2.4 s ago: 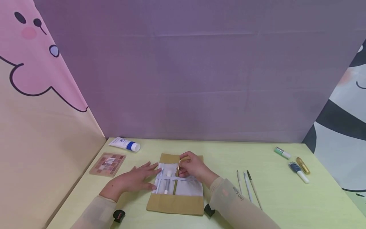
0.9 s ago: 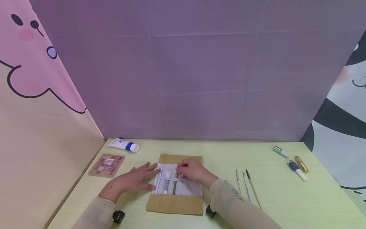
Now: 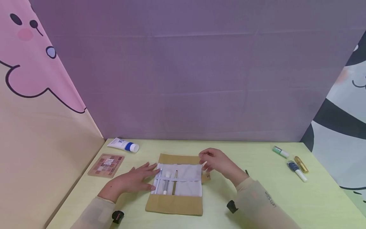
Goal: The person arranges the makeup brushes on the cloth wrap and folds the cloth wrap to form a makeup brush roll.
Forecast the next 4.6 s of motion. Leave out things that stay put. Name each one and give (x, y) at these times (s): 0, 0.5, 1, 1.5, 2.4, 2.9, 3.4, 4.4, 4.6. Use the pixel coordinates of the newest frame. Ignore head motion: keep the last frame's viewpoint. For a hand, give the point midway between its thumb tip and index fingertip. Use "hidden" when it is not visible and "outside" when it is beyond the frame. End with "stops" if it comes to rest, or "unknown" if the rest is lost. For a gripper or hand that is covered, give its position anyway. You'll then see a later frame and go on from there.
thin white makeup brush: (239, 188) (239, 188) (239, 188) (239, 188) (240, 193) (239, 190) (222, 175) (195, 158) (192, 158)
right hand: (194, 155) (216, 154) (229, 163) (230, 171) (230, 175) (227, 169) (217, 155) (192, 142) (188, 143)

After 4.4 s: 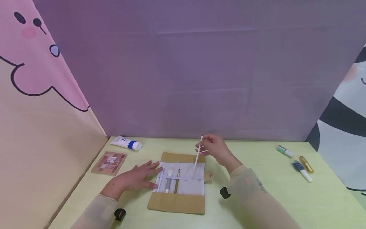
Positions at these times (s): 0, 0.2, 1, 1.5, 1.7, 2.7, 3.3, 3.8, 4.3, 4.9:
thin white makeup brush: (197, 157) (194, 157) (189, 163) (187, 173) (187, 176) (185, 178) (185, 180) stops
right hand: (194, 141) (191, 142) (185, 149) (182, 157) (182, 158) (181, 163) (181, 168) (184, 163) (207, 156) (232, 159)

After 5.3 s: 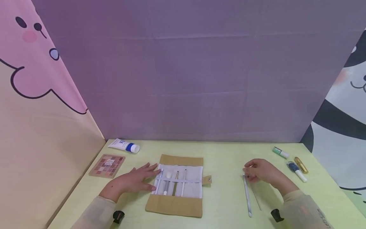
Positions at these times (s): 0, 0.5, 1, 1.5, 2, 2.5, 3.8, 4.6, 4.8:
pale blue makeup brush: (248, 196) (248, 196) (247, 195) (242, 194) (239, 187) (233, 178) (216, 161) (200, 160) (198, 161)
right hand: (237, 167) (237, 176) (236, 177) (234, 178) (230, 167) (226, 160) (211, 143) (196, 145) (195, 146)

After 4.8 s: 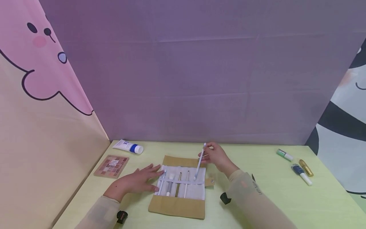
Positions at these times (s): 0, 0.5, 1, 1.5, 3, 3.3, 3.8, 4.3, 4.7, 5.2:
pale blue makeup brush: (200, 162) (199, 164) (198, 165) (196, 170) (194, 180) (194, 181) (194, 183) (194, 184) stops
right hand: (198, 147) (197, 150) (194, 152) (192, 156) (190, 163) (189, 164) (189, 166) (191, 169) (190, 171) (191, 168)

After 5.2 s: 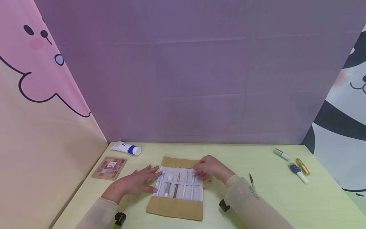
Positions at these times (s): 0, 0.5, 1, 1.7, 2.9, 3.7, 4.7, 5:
dark-tipped cream makeup brush: (253, 183) (253, 183) (253, 183) (253, 183) (259, 196) (246, 182) (220, 167) (210, 164)
right hand: (189, 169) (202, 162) (225, 158) (244, 170) (245, 178) (235, 166) (216, 147) (209, 145)

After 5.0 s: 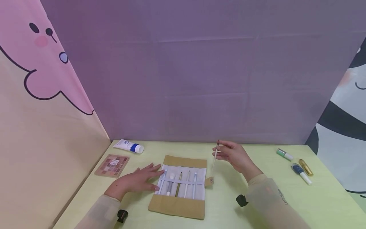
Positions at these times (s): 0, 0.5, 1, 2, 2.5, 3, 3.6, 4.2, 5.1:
dark-tipped cream makeup brush: (213, 163) (206, 163) (204, 165) (201, 178) (200, 180) (199, 183) (198, 186) (200, 187) (204, 181)
right hand: (211, 145) (202, 148) (201, 150) (197, 162) (196, 165) (195, 169) (194, 173) (194, 172) (205, 166)

